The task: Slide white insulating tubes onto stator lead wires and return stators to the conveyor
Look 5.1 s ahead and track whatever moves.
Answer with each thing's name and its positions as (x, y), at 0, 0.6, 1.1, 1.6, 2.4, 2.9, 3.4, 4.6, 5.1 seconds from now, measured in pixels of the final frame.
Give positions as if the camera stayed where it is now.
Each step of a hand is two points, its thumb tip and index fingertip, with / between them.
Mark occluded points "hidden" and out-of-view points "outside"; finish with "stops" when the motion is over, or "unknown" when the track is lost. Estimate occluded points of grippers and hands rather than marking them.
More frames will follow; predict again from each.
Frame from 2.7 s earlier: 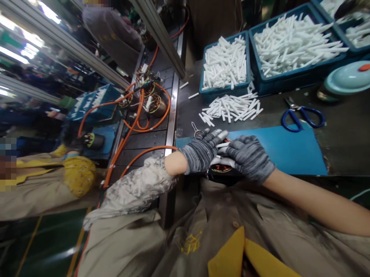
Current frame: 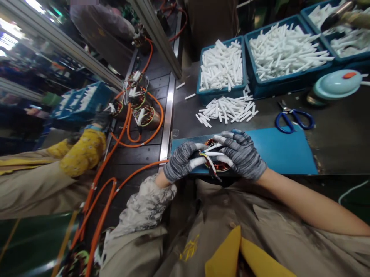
copper-wound stator with orange cable: (216, 157) (215, 157) (217, 157) (218, 157) (207, 148) (202, 145) stops
white insulating tube: hidden hidden hidden hidden hidden hidden (251, 150) (233, 157) (223, 156)
left hand: (204, 157)/(204, 146) (207, 156)/(205, 148) (209, 158)/(206, 152) (207, 160)/(205, 153) (211, 162)/(204, 144) (205, 160)/(205, 154) (205, 162)/(205, 153) (213, 160)/(210, 151) (213, 160)/(211, 152)
right hand: (216, 156)/(212, 150) (212, 159)/(208, 152) (219, 159)/(212, 154) (221, 157)/(216, 155) (249, 122)/(246, 117) (248, 119)/(248, 118) (242, 148)/(241, 143) (229, 161)/(226, 156) (222, 155)/(230, 163)

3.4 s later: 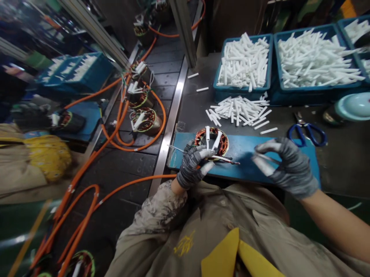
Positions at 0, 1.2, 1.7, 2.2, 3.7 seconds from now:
white insulating tube: (267, 158) (244, 162) (232, 159) (229, 157) (233, 158)
left hand: (211, 162)/(213, 153) (222, 162)/(221, 152) (221, 162)/(221, 153) (222, 160)/(222, 152) (221, 161)/(218, 151)
right hand: (256, 155)/(256, 150) (240, 166)/(235, 159) (232, 159)/(237, 168) (231, 158)/(236, 168) (246, 151)/(240, 151)

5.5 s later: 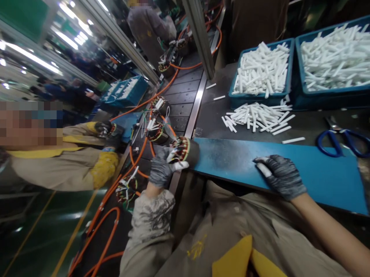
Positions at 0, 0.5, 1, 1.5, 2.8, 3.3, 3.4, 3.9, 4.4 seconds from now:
copper-wound stator with orange cable: hidden (234, 159) (235, 161) (241, 165) (238, 164) (240, 167) (240, 168) (237, 166) (240, 167)
right hand: (259, 164)/(255, 160) (259, 171)/(252, 162) (255, 152)/(246, 151) (256, 154)/(248, 152) (237, 163)/(240, 163) (254, 162)/(252, 157) (254, 161)/(254, 158) (263, 167)/(258, 161) (252, 176)/(236, 166)

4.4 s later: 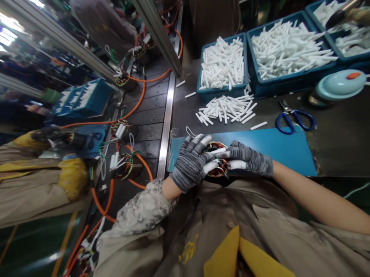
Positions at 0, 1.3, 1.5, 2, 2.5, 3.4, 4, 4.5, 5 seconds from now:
copper-wound stator with orange cable: (216, 160) (219, 166) (220, 166) (221, 165) (220, 164) (208, 147) (205, 148) (207, 150) (210, 152)
white insulating tube: (258, 126) (258, 126) (258, 126) (258, 126) (258, 126) (241, 131) (209, 146) (215, 143) (215, 144)
left hand: (215, 162)/(218, 153) (211, 163)/(214, 159) (213, 163)/(216, 158) (222, 161)/(220, 151) (228, 159)/(225, 148) (202, 157)/(201, 150) (201, 157)/(203, 149) (209, 161)/(215, 156) (206, 165)/(213, 156)
right hand: (227, 166)/(212, 160) (216, 163)/(212, 162) (216, 164)/(212, 163) (228, 156)/(224, 152) (234, 159)/(234, 153) (240, 134)/(239, 129) (219, 145)/(212, 142) (222, 158)/(223, 165) (213, 158)/(216, 158)

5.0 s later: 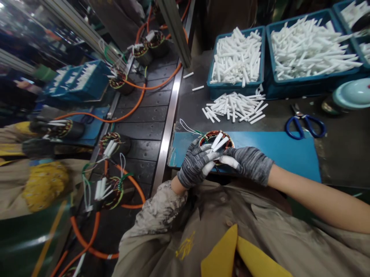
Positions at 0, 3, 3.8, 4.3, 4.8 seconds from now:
copper-wound stator with orange cable: (217, 150) (138, 155) stops
copper-wound stator with orange cable: hidden (189, 161) (210, 155) stops
left hand: (210, 163)/(218, 155) (205, 171)/(197, 152) (155, 201)/(149, 196) (151, 191)/(145, 190) (159, 186)/(155, 178)
right hand: (219, 157)/(220, 157) (241, 164)/(237, 159) (228, 131)/(226, 144) (226, 130)/(223, 129) (224, 133)/(234, 143)

